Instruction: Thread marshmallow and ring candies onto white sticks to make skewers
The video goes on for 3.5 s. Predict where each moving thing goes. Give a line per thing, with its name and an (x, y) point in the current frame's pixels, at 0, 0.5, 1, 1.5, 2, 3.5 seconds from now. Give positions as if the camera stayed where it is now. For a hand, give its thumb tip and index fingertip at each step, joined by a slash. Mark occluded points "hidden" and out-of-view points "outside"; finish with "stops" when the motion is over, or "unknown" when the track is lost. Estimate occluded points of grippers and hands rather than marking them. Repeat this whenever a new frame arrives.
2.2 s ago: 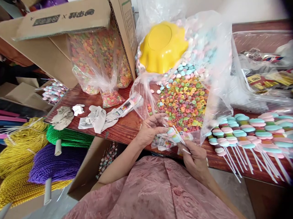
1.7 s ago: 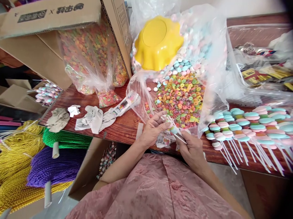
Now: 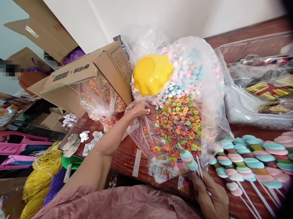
candy skewer on white stick: (189, 160) (188, 160) (187, 160) (169, 164) (168, 166) (163, 167)
bunch of spare white sticks: (200, 169) (200, 170) (198, 169) (183, 189) (180, 195) (172, 189)
pale pink marshmallow: (148, 111) (148, 119) (149, 131) (150, 150) (150, 151) (152, 153)
right hand: (193, 177)/(189, 168) (192, 177)/(188, 169) (190, 176)/(187, 168) (176, 182)/(171, 175) (177, 186)/(172, 179) (173, 179)/(168, 173)

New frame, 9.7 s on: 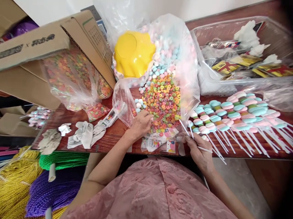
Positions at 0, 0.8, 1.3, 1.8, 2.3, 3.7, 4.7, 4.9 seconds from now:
candy skewer on white stick: (185, 129) (158, 132) (154, 133) (157, 135) (161, 132) (181, 127) (179, 128) (177, 129)
bunch of spare white sticks: (204, 148) (170, 147) (167, 144) (171, 144) (173, 144) (194, 140) stops
pink marshmallow: hidden (140, 123) (141, 125) (145, 125) (147, 127) (181, 128) (180, 129) (177, 129)
left hand: (152, 120)/(155, 119) (144, 126)/(139, 119) (143, 128)/(143, 126) (147, 129)/(149, 125) (149, 131)/(149, 123) (144, 121)/(146, 122) (148, 126)/(146, 130) (146, 124)/(145, 129)
right hand: (187, 137)/(182, 138) (164, 141)/(158, 137) (164, 142)/(159, 140) (160, 142)/(159, 149) (159, 143)/(160, 151) (180, 133)/(180, 140) (179, 135)/(180, 143) (177, 137)/(178, 144)

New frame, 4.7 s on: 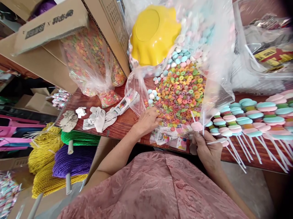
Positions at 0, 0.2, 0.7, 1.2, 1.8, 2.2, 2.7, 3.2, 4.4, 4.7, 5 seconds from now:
candy skewer on white stick: (196, 126) (193, 126) (175, 127) (171, 127) (189, 124) (188, 126) (187, 125) (185, 126) (169, 130) (169, 127) (174, 131)
bunch of spare white sticks: (212, 142) (211, 142) (186, 145) (180, 140) (207, 141) (200, 140) (199, 139) (197, 140) (178, 145) (180, 140) (187, 142)
pink marshmallow: (197, 127) (194, 127) (177, 128) (173, 128) (190, 126) (190, 128) (189, 126) (186, 127) (171, 132) (171, 129) (174, 132)
blue and white marshmallow: hidden hidden hidden hidden hidden hidden (153, 91) (158, 103) (158, 118) (160, 116) (169, 125)
orange ring candy: hidden hidden hidden (162, 119) (187, 121) (186, 123) (185, 122) (182, 123) (166, 128) (166, 124) hidden
left hand: (159, 119)/(157, 122) (158, 116)/(157, 122) (158, 116)/(157, 113) (163, 122)/(165, 119) (166, 106)/(166, 100) (151, 98)/(153, 98) (153, 94)/(153, 96) (161, 105)/(158, 97) (160, 121)/(164, 118) (163, 119)/(164, 111) (171, 132)/(176, 123)
right hand: (194, 133)/(194, 142) (192, 135)/(191, 142) (179, 137)/(176, 140) (176, 136)/(173, 138) (189, 133)/(186, 137) (189, 134)/(187, 137) (190, 133)/(186, 136) (187, 134)/(183, 136) (175, 139)/(171, 144) stops

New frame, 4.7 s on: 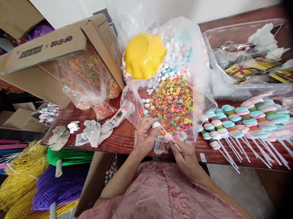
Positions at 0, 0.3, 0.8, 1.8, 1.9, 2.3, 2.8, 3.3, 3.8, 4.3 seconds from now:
candy skewer on white stick: (166, 136) (170, 139) (190, 132) (179, 137) (178, 137) (172, 139) (174, 139) (177, 140) (191, 133) (191, 134)
bunch of spare white sticks: (178, 147) (184, 149) (204, 147) (190, 153) (190, 154) (184, 157) (187, 154) (189, 154) (207, 149) (208, 152)
pink marshmallow: (168, 137) (171, 140) (193, 136) (182, 140) (182, 140) (177, 142) (178, 142) (180, 143) (194, 137) (194, 138)
blue and white marshmallow: (156, 125) (166, 134) (187, 128) (175, 133) (174, 133) (168, 135) (171, 135) (175, 139) (189, 130) (190, 132)
yellow ring candy: hidden hidden hidden hidden hidden (160, 131) (165, 131) (171, 136) (187, 127) (187, 129)
left hand: (160, 128)/(159, 120) (169, 140)/(172, 131) (151, 120)/(153, 119) (153, 123)/(155, 125) (154, 123)/(156, 124) (163, 135)/(157, 128) (164, 134)/(160, 121) (176, 140)/(175, 139) (151, 104)/(150, 106) (149, 95)/(148, 97)
right hand: (171, 145)/(169, 150) (172, 147)/(170, 152) (193, 143)/(195, 151) unknown

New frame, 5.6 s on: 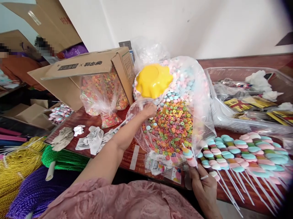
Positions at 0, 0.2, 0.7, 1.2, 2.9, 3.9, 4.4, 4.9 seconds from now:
candy skewer on white stick: (189, 157) (188, 159) (171, 157) (171, 158) (168, 161) (228, 161) hidden hidden
bunch of spare white sticks: (204, 177) (201, 181) (180, 173) (180, 174) (174, 175) (247, 179) (229, 183) (211, 186)
pink marshmallow: (192, 162) (191, 164) (176, 162) (176, 163) hidden hidden hidden hidden
blue and white marshmallow: (188, 154) (187, 155) (169, 154) (170, 155) hidden hidden hidden hidden
pink marshmallow: hidden (156, 111) (157, 143) (158, 144) (166, 157) hidden hidden hidden
yellow ring candy: (185, 150) (184, 151) (165, 151) (166, 152) hidden hidden hidden hidden
left hand: (157, 113)/(157, 113) (158, 113)/(158, 115) (157, 147)/(157, 139) (159, 148)/(158, 140) (164, 146)/(168, 156) (164, 148)/(165, 146) (160, 143)/(161, 142) (147, 118)/(149, 119)
right hand: (190, 167)/(187, 169) (190, 171)/(188, 175) (179, 170)/(175, 174) (181, 173)/(175, 173) (174, 170)/(166, 170) (254, 180)/(250, 178) unknown

